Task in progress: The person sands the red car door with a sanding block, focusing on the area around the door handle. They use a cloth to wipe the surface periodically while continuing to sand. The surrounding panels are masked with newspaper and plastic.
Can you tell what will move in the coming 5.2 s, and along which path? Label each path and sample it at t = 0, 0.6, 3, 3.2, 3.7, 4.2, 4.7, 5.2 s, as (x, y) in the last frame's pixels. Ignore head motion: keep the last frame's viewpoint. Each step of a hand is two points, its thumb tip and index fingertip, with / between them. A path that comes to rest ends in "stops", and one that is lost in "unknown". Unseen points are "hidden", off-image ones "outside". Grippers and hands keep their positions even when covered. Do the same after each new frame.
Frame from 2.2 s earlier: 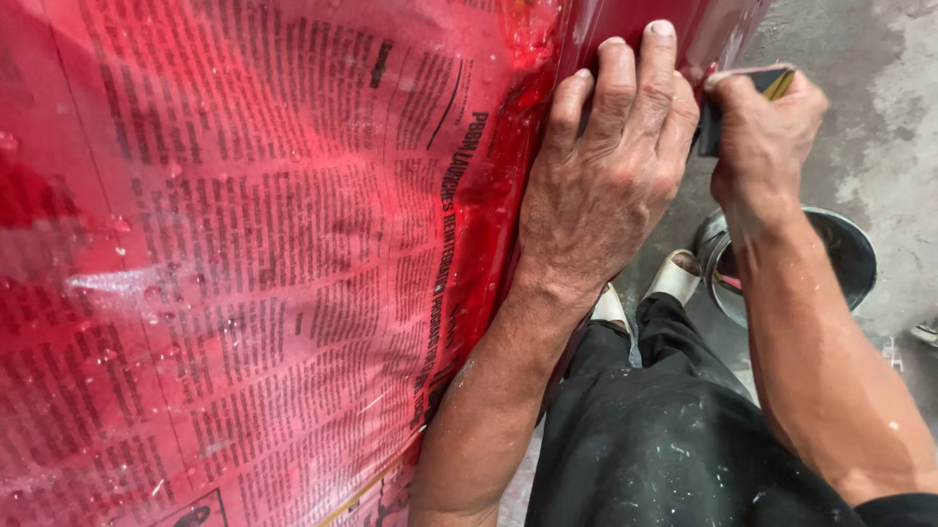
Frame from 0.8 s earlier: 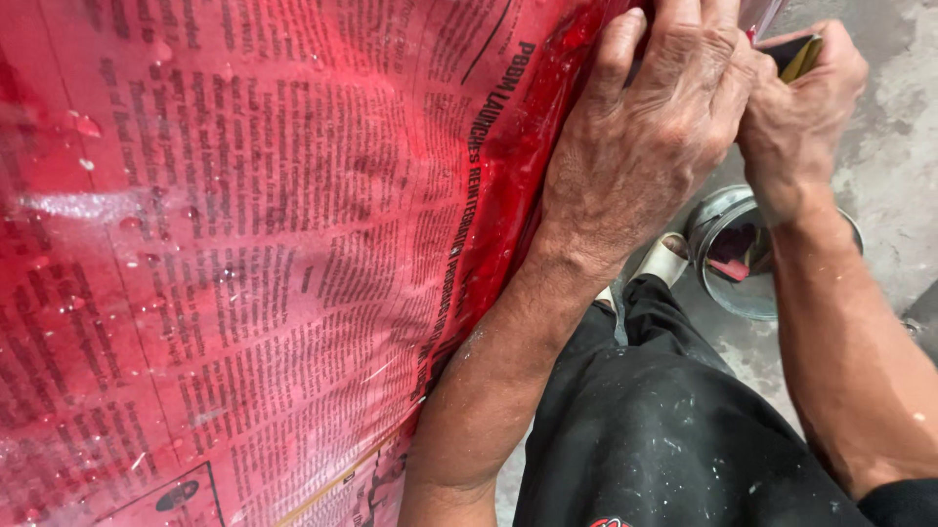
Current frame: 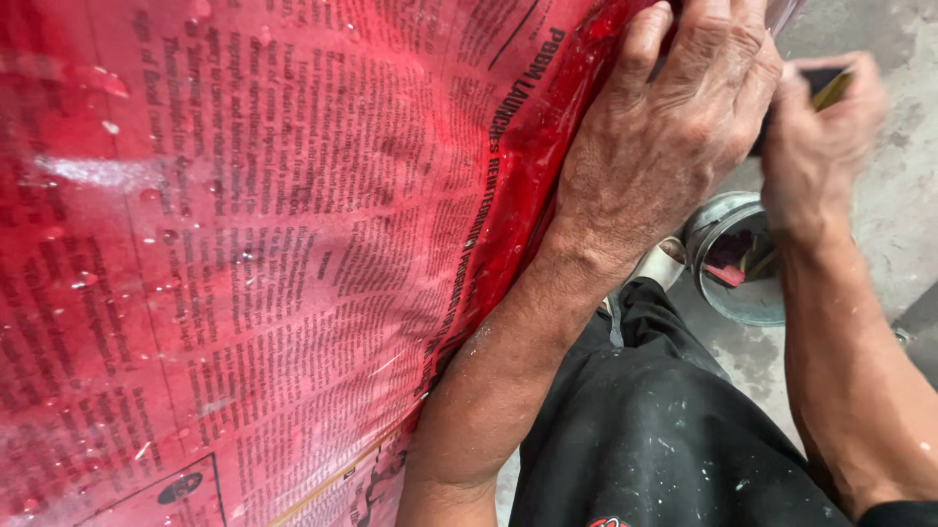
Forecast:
black and yellow sanding block: (815, 89) (781, 90) (770, 71) (791, 99) (702, 194) (689, 214) (732, 116) (718, 111)
left hand: (728, 78)/(734, 11) (720, 76)/(724, 21) (731, 84)/(746, 22) (723, 86)/(743, 20) (693, 88)/(699, 33) (677, 85)/(690, 33) (658, 85)/(674, 37) (668, 90)/(654, 48)
right hand: (778, 68)/(790, 77) (757, 81)/(760, 85) (781, 3)/(803, 15) (793, 46)/(811, 54) (689, 171)/(700, 167) (690, 180)/(702, 159) (720, 116)/(725, 101) (716, 97)/(728, 79)

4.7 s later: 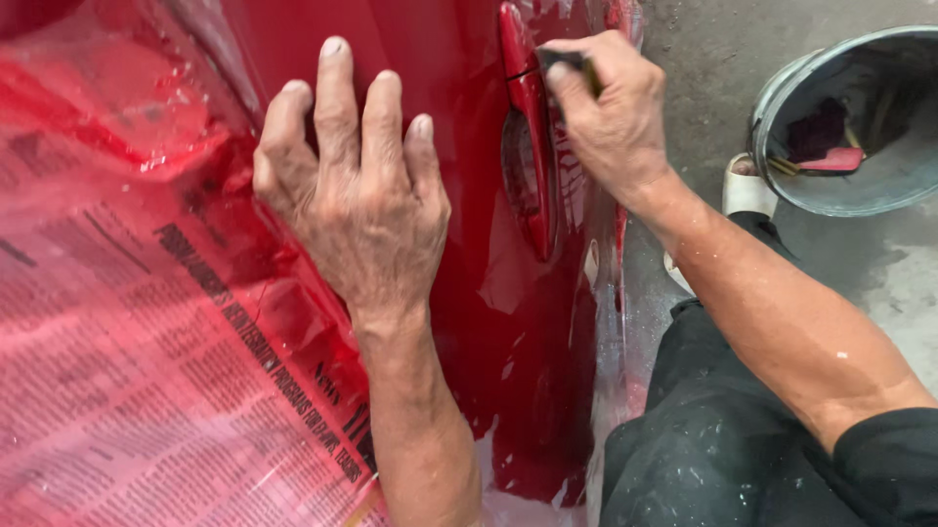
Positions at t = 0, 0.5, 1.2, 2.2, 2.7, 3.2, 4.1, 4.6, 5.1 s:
black and yellow sanding block: (572, 67) (551, 74) (541, 62) (547, 29) (570, 34) (572, 19) outside hidden hidden
left hand: (415, 125)/(386, 90) (410, 131)/(377, 109) (415, 131)/(376, 119) (416, 132)/(386, 112) (406, 129)/(398, 96) (421, 122)/(408, 83) (455, 105)/(434, 69) (465, 77)/(443, 48) (474, 69)/(454, 43)
right hand: (559, 75)/(555, 60) (543, 63)/(534, 46) (550, 74)/(532, 52) (542, 44)/(530, 22) (546, 47)/(549, 41) (536, 45)/(534, 23) (557, 9)/(569, 10) (550, 18)/(566, 20) (556, 28)/(577, 26)

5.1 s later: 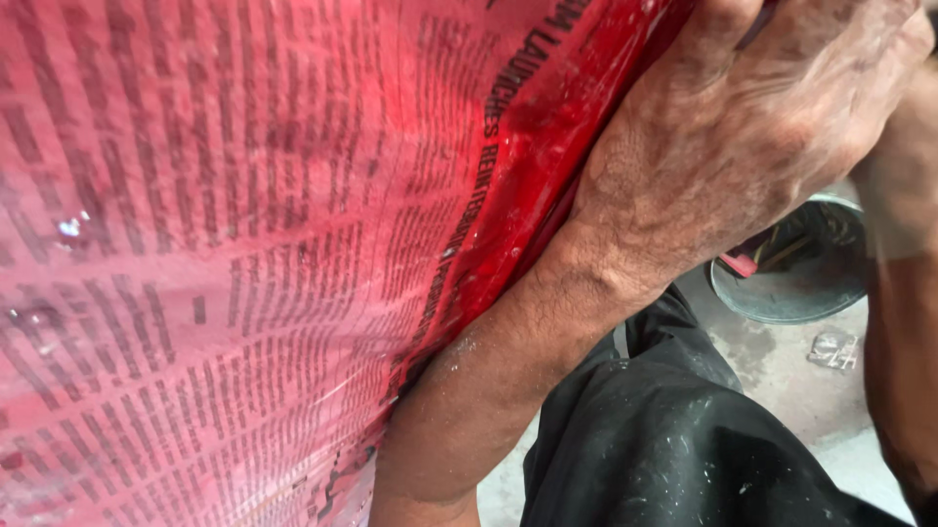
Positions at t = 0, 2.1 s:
right hand: (831, 45)/(836, 58) (671, 226)/(688, 234)

